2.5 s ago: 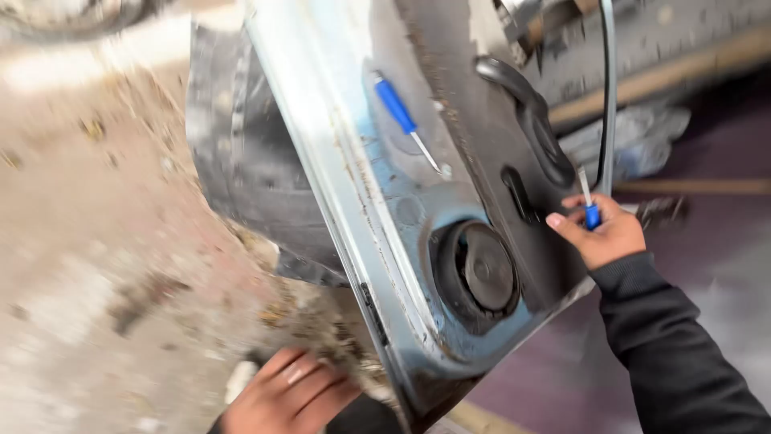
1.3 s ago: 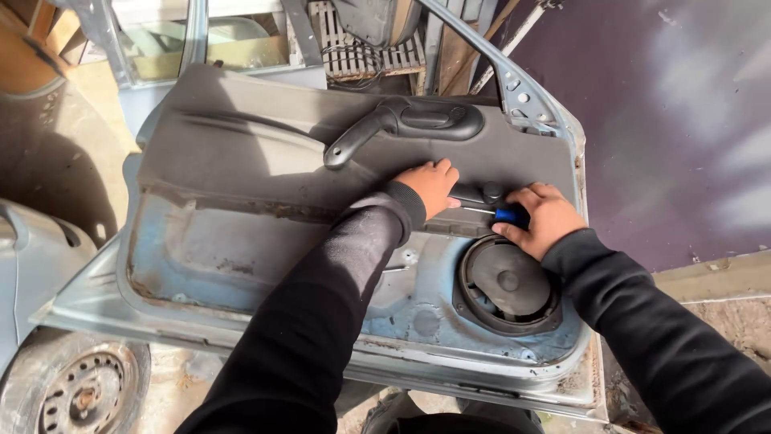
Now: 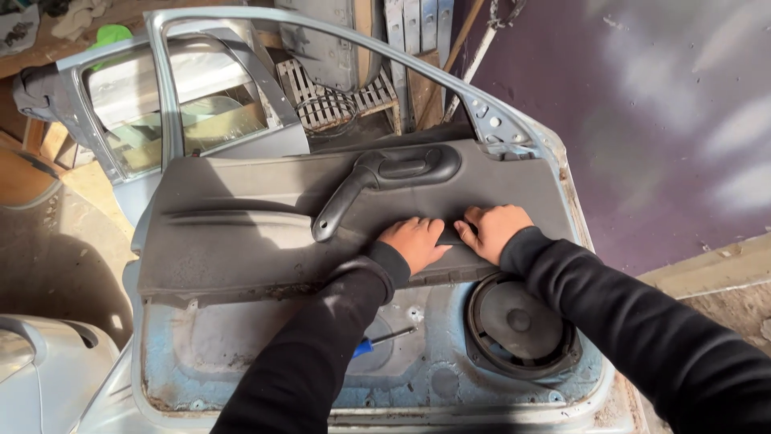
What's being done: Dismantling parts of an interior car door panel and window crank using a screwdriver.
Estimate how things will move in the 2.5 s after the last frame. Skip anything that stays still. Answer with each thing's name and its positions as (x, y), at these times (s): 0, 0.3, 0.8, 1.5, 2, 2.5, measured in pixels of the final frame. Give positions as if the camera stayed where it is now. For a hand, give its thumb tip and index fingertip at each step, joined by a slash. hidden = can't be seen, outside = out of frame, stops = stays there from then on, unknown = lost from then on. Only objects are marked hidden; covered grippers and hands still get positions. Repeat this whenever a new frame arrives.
blue-handled flathead screwdriver: hidden hidden (454, 245) (475, 244) (494, 244) (498, 247)
right hand: (459, 226)/(476, 225) (459, 223)/(474, 224) (460, 225)/(471, 224) (459, 222)/(470, 222) (496, 236)/(512, 200) outside

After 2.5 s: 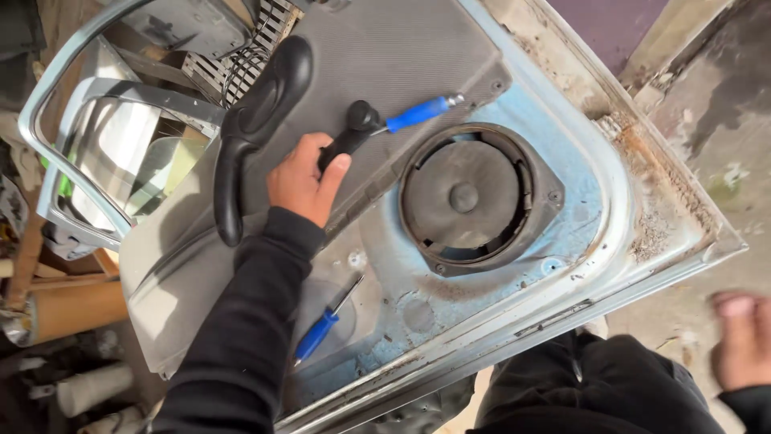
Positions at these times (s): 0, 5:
left hand: (343, 163)/(330, 148) (337, 165)/(331, 103)

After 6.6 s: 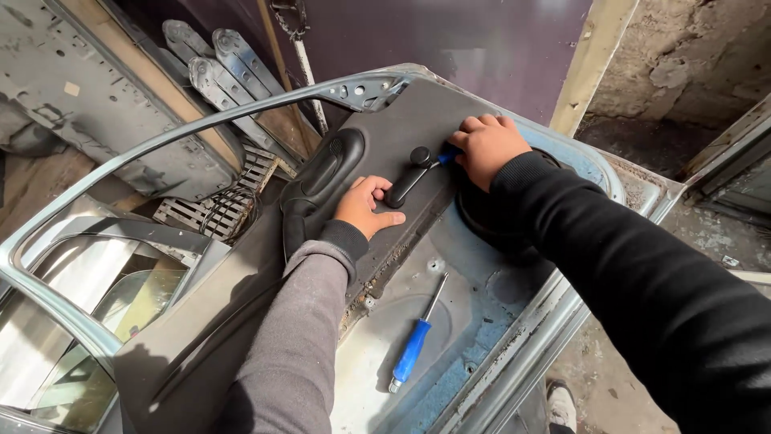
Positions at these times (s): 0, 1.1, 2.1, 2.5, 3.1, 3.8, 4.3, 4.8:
blue-handled flathead screwdriver: (445, 158) (428, 218) (417, 234) (432, 219) (430, 222) stops
left hand: (401, 221)/(391, 192) (404, 223)/(392, 195) (412, 228)/(397, 194) (369, 185)/(395, 192) (369, 186)/(395, 192) (366, 183)/(396, 192) (395, 201)/(395, 193) (363, 177)/(387, 185)
right hand: (459, 162)/(453, 144) (430, 231)/(442, 224) (418, 236)/(433, 231) (430, 225)/(445, 224) (428, 225)/(443, 225) stops

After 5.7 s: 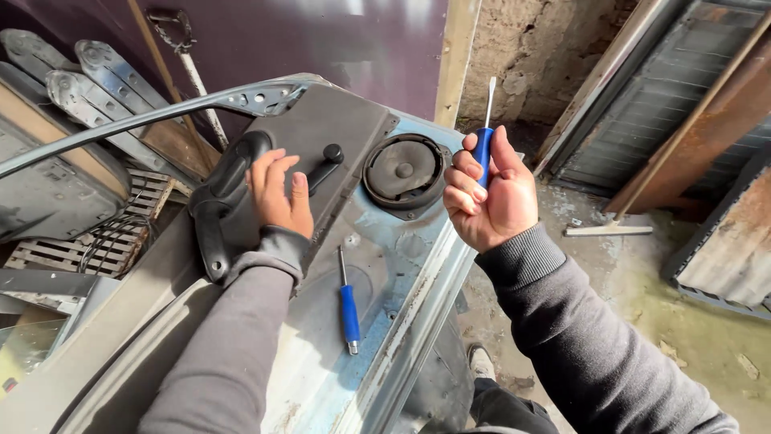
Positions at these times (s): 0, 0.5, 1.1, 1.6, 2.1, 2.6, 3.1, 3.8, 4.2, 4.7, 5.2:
blue-handled flathead screwdriver: (483, 145) (535, 262) outside (481, 420) (492, 286) (339, 189) (339, 197) (329, 210) (339, 202) (337, 200) (324, 216)
left hand: (308, 178)/(310, 165) (362, 222)/(449, 200) (326, 172)/(311, 166) (284, 154)/(269, 169) (310, 159)/(296, 170) (330, 171)/(306, 183) (328, 168)/(311, 183) (285, 153)/(293, 163) (329, 183)/(312, 182) (330, 178)/(311, 181) (301, 156)/(311, 179)
right hand: (504, 127)/(474, 140) (519, 268)/(518, 264) outside unknown

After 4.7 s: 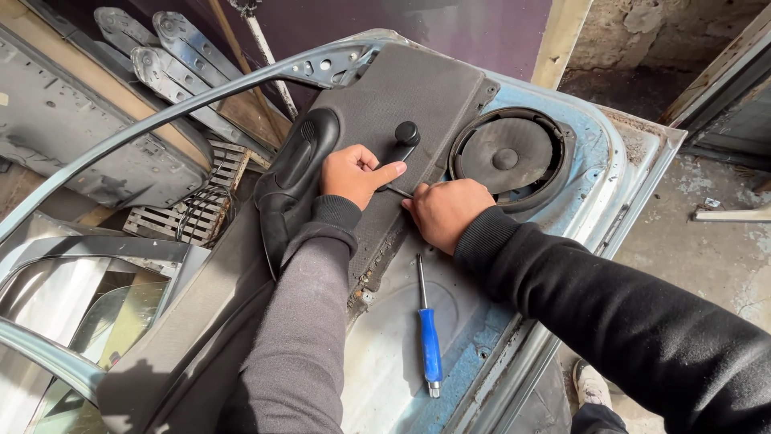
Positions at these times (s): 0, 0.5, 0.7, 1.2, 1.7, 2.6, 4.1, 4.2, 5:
blue-handled flathead screwdriver: (407, 195) (391, 214) (401, 202) (409, 190) (402, 189) (405, 192) outside (549, 422) (459, 266)
left hand: (399, 168)/(377, 172) (365, 141)/(376, 168) (378, 153)/(373, 174) (396, 169)/(371, 175) (397, 168)/(372, 176) (398, 169)/(372, 179) (350, 147)/(341, 151) (346, 146)/(344, 152) (358, 152)/(348, 158)
right hand: (411, 205)/(434, 205) (396, 219)/(415, 211) (407, 208)/(426, 201) (423, 201)/(438, 192) (412, 201)/(433, 191) (411, 202)/(428, 193) (552, 433)/(561, 423) (542, 413)/(553, 414) (487, 201)/(482, 197)

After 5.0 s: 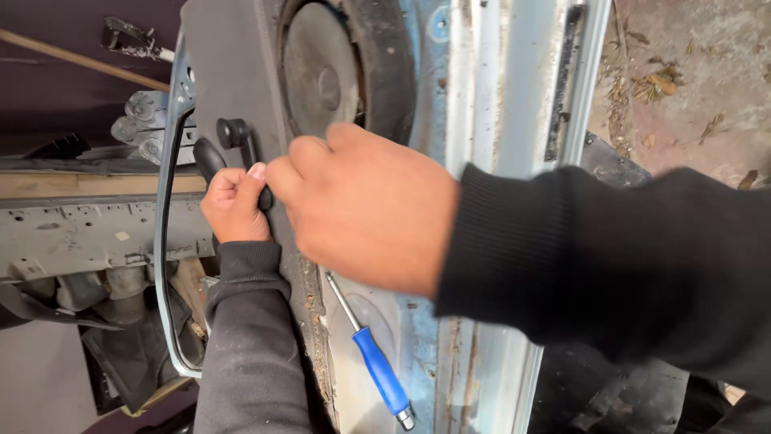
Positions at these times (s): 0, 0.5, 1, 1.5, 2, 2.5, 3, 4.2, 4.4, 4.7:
blue-handled flathead screwdriver: (409, 254) (267, 181) (268, 188) (267, 181) (259, 182) (264, 194) hidden hidden hidden hidden
left hand: (255, 172)/(249, 187) (261, 169)/(253, 189) (259, 171)/(252, 188) (257, 171)/(253, 190) (256, 171)/(252, 189) (257, 170)/(252, 189) (255, 168)/(253, 188) (246, 182)/(249, 180) (259, 164)/(259, 160) (257, 159)/(254, 154)
right hand: (331, 208)/(330, 199) (265, 155)/(274, 144) (263, 156)/(269, 150) (267, 148)/(261, 144) (261, 158)/(268, 149) (265, 167)/(272, 154) (268, 160)/(273, 149) (246, 177)/(271, 171) (268, 150)/(291, 150) (281, 140)/(299, 145)

